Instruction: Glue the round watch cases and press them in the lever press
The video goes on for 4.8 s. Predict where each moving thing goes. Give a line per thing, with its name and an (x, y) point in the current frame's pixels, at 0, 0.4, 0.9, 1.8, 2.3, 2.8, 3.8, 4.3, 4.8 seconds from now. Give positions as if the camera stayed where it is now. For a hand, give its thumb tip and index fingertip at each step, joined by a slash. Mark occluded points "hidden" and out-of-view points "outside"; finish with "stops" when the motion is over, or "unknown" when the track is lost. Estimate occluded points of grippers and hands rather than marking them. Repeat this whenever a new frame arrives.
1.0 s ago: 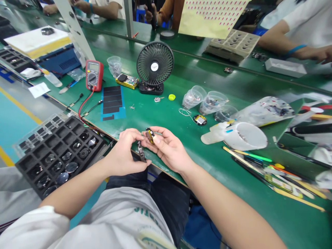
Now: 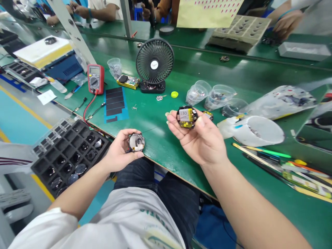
round watch case with silver interior: (136, 142) (135, 139) (138, 140) (142, 142) (141, 144) (141, 143) (142, 142) (145, 148) (154, 151)
black watch module with yellow-taped battery: (187, 116) (229, 102) (200, 113) (158, 136) hidden hidden (162, 134) (159, 126) (164, 120)
right hand: (193, 117)/(185, 110) (243, 95)/(212, 96) (207, 106)/(189, 109) (146, 148)/(150, 128) (141, 151)/(142, 133) (140, 161)/(141, 140) unknown

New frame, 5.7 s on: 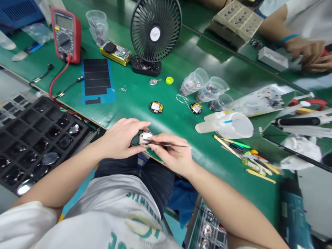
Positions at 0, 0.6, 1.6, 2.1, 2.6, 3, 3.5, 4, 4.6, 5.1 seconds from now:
black tweezers: (167, 144) (164, 155) (162, 157) (163, 156) (165, 154) (163, 154) (161, 157) stops
right hand: (149, 146)/(147, 142) (147, 152)/(147, 152) (147, 151)/(146, 154) (146, 150)/(146, 151) (149, 148)/(146, 149) (147, 150)/(146, 151) (146, 151)/(145, 153) stops

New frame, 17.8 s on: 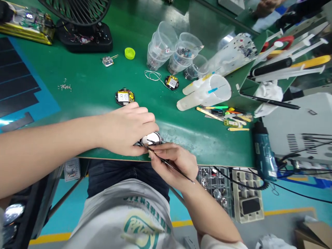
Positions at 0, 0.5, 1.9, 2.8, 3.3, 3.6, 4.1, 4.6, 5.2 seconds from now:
black tweezers: (171, 165) (173, 153) (172, 156) (174, 150) (181, 160) (179, 154) (173, 151) (170, 156) (169, 155)
right hand: (150, 153)/(155, 158) (152, 144)/(156, 145) (152, 146)/(156, 149) (152, 146)/(157, 147) (161, 163)/(169, 162) (158, 150)/(166, 151) (153, 144)/(157, 145) (151, 148)/(154, 152) (152, 147)/(154, 151)

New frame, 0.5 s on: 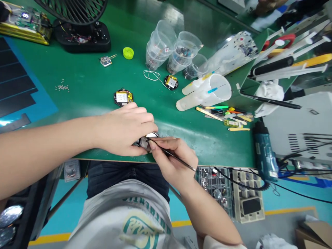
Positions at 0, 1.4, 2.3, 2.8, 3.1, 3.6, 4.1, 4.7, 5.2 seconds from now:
black tweezers: (172, 154) (171, 157) (173, 151) (180, 161) (178, 155) (172, 152) (169, 157) stops
right hand: (151, 145)/(155, 146) (151, 147)/(155, 150) (151, 147)/(156, 148) (159, 164)/(168, 164) (156, 151)/(165, 152) (152, 145)/(156, 146) (150, 149)/(152, 153) stops

